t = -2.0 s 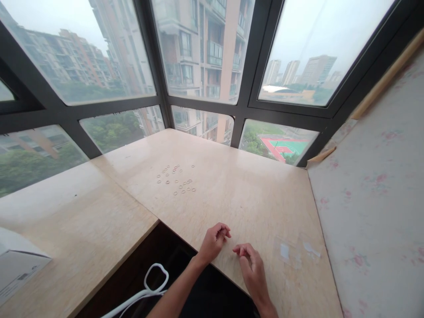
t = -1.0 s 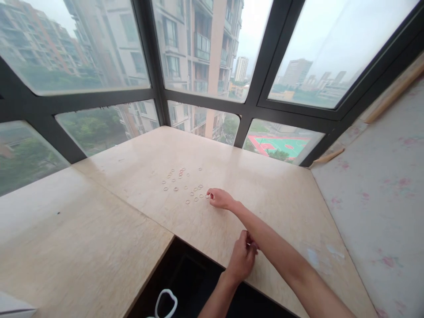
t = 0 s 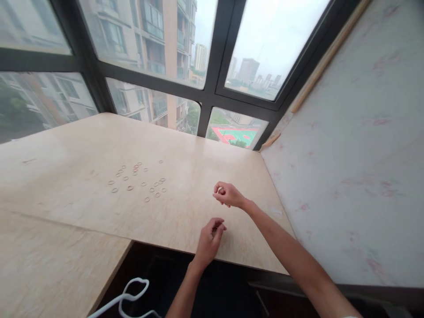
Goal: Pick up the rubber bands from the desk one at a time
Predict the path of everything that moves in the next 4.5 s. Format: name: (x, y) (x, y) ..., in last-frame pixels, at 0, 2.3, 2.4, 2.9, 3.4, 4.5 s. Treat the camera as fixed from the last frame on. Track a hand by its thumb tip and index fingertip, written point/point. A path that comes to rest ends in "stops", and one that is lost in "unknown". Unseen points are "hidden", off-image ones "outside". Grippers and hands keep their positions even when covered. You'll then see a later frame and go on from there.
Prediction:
tan rubber band: (162, 180) (162, 180) (162, 180) (162, 179) (162, 178) (238, 192)
left hand: (223, 225)/(224, 223) (190, 201)/(190, 196) (171, 190)/(171, 185) (159, 181)/(163, 180) (162, 181)/(163, 184) (236, 194)/(237, 195)
right hand: (215, 195)/(216, 194) (285, 274)/(279, 276) (266, 257)/(261, 262) (245, 242)/(242, 245) (243, 242)/(240, 243) (246, 238)/(242, 241)

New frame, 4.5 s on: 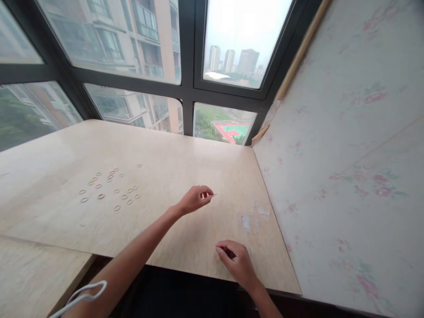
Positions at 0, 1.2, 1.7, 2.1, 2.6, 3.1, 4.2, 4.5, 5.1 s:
tan rubber band: (139, 165) (139, 165) (139, 165) (142, 169) (162, 177) (210, 190) hidden hidden hidden
left hand: (211, 197)/(212, 198) (201, 203)/(203, 203) unknown
right hand: (219, 248)/(215, 252) (185, 210)/(184, 211) (139, 171)/(136, 166) (144, 173)/(145, 172) (162, 179)/(162, 178) (209, 189)/(212, 190) (227, 237)/(227, 237) (227, 238)/(227, 238) unknown

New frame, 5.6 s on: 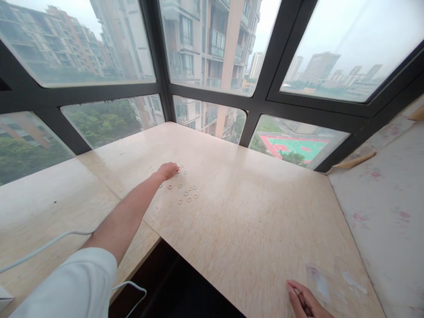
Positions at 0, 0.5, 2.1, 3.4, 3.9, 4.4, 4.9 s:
red rubber band: (178, 170) (179, 169) (326, 269) hidden hidden hidden hidden
red rubber band: (178, 170) (178, 170) (178, 170) (178, 170) (178, 170) (179, 171) (184, 177)
left hand: (177, 172)/(177, 175) (178, 173)/(177, 174) (319, 263)/(329, 272) unknown

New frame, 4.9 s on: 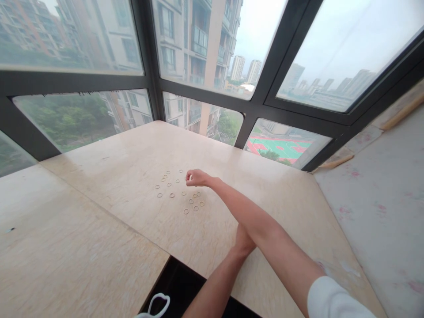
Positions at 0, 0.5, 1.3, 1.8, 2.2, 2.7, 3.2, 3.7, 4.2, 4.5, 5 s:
red rubber band: (187, 184) (236, 200) (325, 262) (319, 265) stops
red rubber band: (172, 195) (172, 195) (172, 195) (172, 195) (172, 195) (172, 195) (172, 195) (172, 199) (177, 194) (195, 191) (279, 225)
right hand: (189, 185)/(188, 183) (239, 201)/(240, 203) (338, 263)/(330, 262) (334, 283)/(322, 276) (325, 290)/(308, 284) (317, 295)/(303, 284) (314, 297)/(303, 287) (313, 296)/(303, 287) (313, 295)/(303, 288) (313, 294)/(302, 288) (315, 289)/(303, 285)

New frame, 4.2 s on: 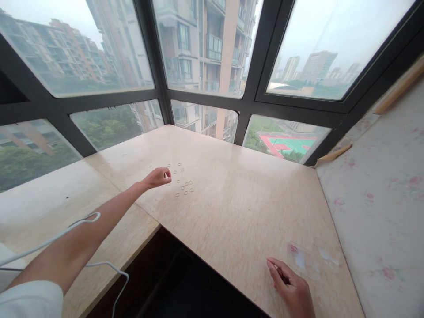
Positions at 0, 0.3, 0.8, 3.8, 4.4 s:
red rubber band: (170, 180) (182, 178) (252, 208) hidden hidden
yellow rubber band: (185, 193) (185, 193) (185, 193) (219, 209) (321, 254)
left hand: (169, 179)/(169, 179) (183, 176)/(181, 175) (254, 205)/(251, 208) unknown
right hand: (269, 265)/(267, 263) (270, 264)/(267, 263) (273, 261)/(267, 259) (219, 210)/(222, 209) (322, 253)/(321, 254)

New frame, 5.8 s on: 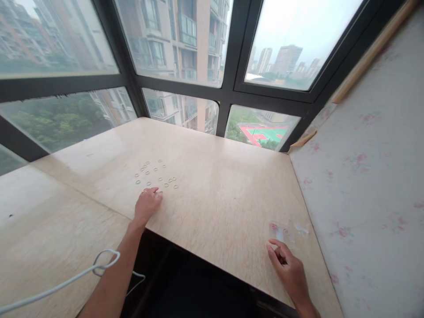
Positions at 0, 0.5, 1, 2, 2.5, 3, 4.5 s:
yellow rubber band: (162, 194) (162, 196) (238, 199) hidden hidden hidden hidden
tan rubber band: (148, 183) (148, 183) (148, 183) (148, 183) (148, 183) (148, 183) (201, 195)
left hand: (161, 193)/(160, 189) (162, 193)/(163, 196) (236, 202)/(235, 201) (279, 217)/(285, 218) (227, 205)/(230, 204) (218, 202)/(222, 200) unknown
right hand: (269, 248)/(269, 243) (271, 248)/(270, 240) (272, 247)/(267, 240) (273, 248)/(266, 241) (256, 239)/(251, 235) (170, 194)/(168, 188) (199, 193)/(202, 197)

